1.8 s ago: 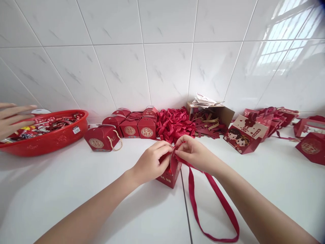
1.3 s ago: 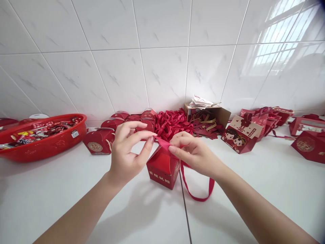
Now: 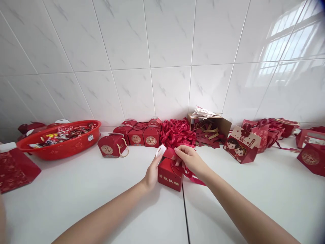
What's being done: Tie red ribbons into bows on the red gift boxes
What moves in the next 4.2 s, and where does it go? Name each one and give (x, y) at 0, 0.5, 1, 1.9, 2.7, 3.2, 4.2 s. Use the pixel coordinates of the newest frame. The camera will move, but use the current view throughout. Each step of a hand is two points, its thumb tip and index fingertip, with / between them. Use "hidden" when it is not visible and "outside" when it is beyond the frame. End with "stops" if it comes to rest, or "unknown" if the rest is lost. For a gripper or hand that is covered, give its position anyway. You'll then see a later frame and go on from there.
red gift box with gold lettering: (171, 172) (176, 179) (175, 180) (175, 177) (177, 172) stops
red satin ribbon: (189, 173) (194, 178) (193, 178) (191, 173) (194, 171) (179, 155) (182, 160)
right hand: (175, 148)/(177, 156) (172, 155)/(178, 163) (171, 157)/(173, 163) (178, 157)/(176, 159) (182, 162)/(185, 159) (185, 153)/(202, 155) (204, 184)/(193, 180)

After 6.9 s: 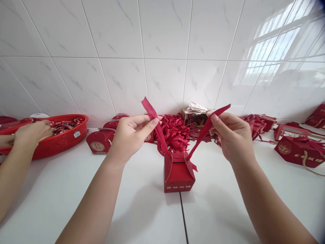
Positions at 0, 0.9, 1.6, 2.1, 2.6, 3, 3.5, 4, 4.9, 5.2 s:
red gift box with gold lettering: (179, 174) (179, 174) (179, 174) (179, 174) (179, 174) (179, 174) (179, 174) (177, 173) (172, 173) (172, 173)
red satin ribbon: (179, 153) (181, 157) (182, 158) (182, 135) (177, 138) (175, 145) (172, 158) (176, 159) (172, 162) (171, 159)
left hand: (161, 119)/(161, 119) (162, 119)/(168, 120) (168, 120)/(170, 129) (186, 138)/(189, 147) (174, 126)/(183, 142) (139, 131)/(134, 146) (152, 153)/(147, 157) (170, 163)/(165, 160) (162, 164)/(155, 165) (156, 154)/(152, 160)
right hand: (212, 117)/(210, 121) (217, 115)/(213, 120) (210, 119)/(207, 122) (188, 138)/(181, 134) (195, 139)/(181, 137) (209, 138)/(209, 147) (205, 149)/(202, 145) (183, 169)/(198, 163) (186, 161)/(198, 164) (188, 157)/(190, 155)

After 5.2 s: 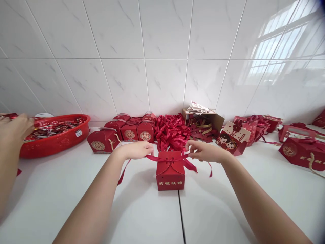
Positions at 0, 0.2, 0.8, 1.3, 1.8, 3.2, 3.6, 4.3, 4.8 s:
red gift box with gold lettering: (170, 173) (170, 173) (174, 169) (174, 168) (182, 149) (186, 190) (181, 175) (183, 173) outside
red satin ribbon: (170, 159) (170, 160) (173, 147) (179, 145) (185, 138) (188, 167) (182, 157) (183, 157) (183, 216)
left hand: (155, 153)/(151, 159) (152, 162)/(151, 163) (174, 148)/(167, 158) (171, 147)/(175, 153) (176, 145)/(183, 137) (184, 170)/(189, 172) (176, 157)/(177, 159) (154, 147)/(149, 151) (159, 224)/(148, 237)
right hand: (188, 157)/(190, 155) (188, 155)/(196, 158) (173, 147)/(177, 153) (173, 146)/(179, 154) (185, 143)/(186, 145) (193, 175)/(195, 174) (193, 160)/(195, 160) (196, 160)/(201, 159) (212, 208)/(213, 206)

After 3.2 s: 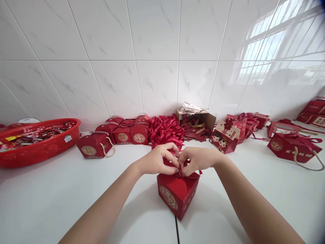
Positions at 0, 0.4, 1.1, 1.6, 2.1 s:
red gift box with gold lettering: (178, 192) (173, 177) (174, 175) outside outside
red satin ribbon: (180, 167) (174, 158) (174, 159) (172, 220) (176, 233)
left hand: (176, 171)/(181, 172) (168, 159)/(170, 160) (143, 150)/(140, 154) (146, 229)/(136, 243) (153, 228)/outside
right hand: (185, 176)/(187, 174) (185, 160)/(187, 161) (188, 160)/(193, 159) (202, 208)/(202, 206) (205, 225)/(216, 239)

